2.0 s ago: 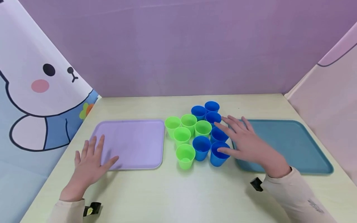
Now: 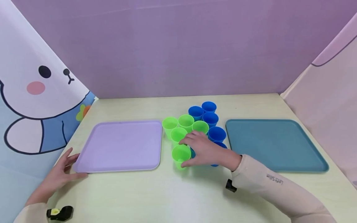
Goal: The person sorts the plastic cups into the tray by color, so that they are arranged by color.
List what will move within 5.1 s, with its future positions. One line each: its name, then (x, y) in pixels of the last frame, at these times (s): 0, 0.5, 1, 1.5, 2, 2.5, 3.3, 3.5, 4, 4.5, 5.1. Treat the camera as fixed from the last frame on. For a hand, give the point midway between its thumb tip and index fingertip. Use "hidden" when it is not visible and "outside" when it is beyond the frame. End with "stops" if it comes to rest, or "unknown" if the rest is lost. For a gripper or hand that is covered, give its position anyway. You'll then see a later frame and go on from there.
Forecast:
green plastic cup: (181, 157) (181, 157) (178, 157) (168, 152) (154, 150) (137, 149) (121, 142) (119, 141) (126, 132) (129, 129) (128, 127)
right hand: (179, 156) (178, 156) (176, 156) (165, 152) (150, 151) (133, 149) (116, 143) (115, 141) (122, 131) (126, 126) (125, 124)

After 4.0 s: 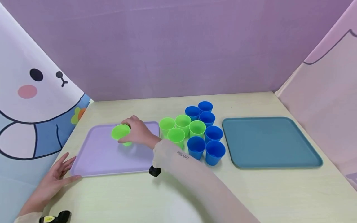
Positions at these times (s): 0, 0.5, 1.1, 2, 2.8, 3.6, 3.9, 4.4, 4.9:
right hand: (117, 133) (121, 128) (120, 126) (120, 126) (122, 123) (128, 134) (134, 136) (151, 133) (165, 127)

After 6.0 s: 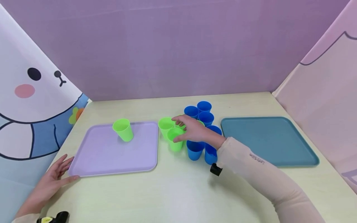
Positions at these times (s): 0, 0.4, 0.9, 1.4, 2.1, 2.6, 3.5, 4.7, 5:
green plastic cup: (175, 140) (174, 139) (174, 140) (173, 141) (173, 135) (163, 135) (148, 134) (140, 128) (141, 129)
right hand: (171, 129) (170, 132) (169, 135) (169, 136) (166, 131) (156, 131) (143, 130) (136, 124) (137, 124)

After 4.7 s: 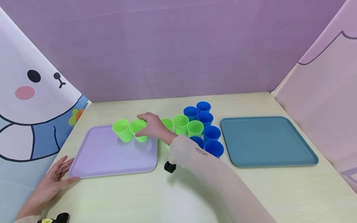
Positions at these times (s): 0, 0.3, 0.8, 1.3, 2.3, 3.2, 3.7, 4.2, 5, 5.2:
right hand: (135, 125) (135, 125) (136, 124) (137, 123) (137, 123) (151, 123) (161, 120) (162, 122) stops

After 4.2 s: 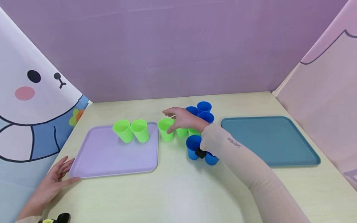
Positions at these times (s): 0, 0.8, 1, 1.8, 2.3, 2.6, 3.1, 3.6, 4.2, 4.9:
green plastic cup: (166, 130) (165, 131) (165, 131) (164, 130) (159, 135) (154, 139) (145, 145) (133, 150) (119, 157) (109, 157)
right hand: (163, 122) (162, 124) (162, 123) (160, 124) (155, 128) (150, 133) (141, 140) (129, 145) (115, 153) (103, 155)

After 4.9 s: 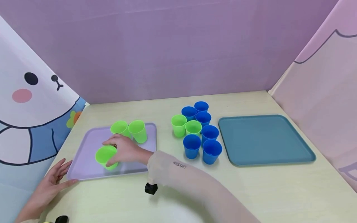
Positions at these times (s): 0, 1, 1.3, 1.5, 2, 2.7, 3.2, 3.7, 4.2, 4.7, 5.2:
right hand: (102, 155) (96, 153) (96, 154) (96, 154) (101, 151) (114, 152) (127, 147) (139, 135) (157, 121) (173, 114) (177, 115)

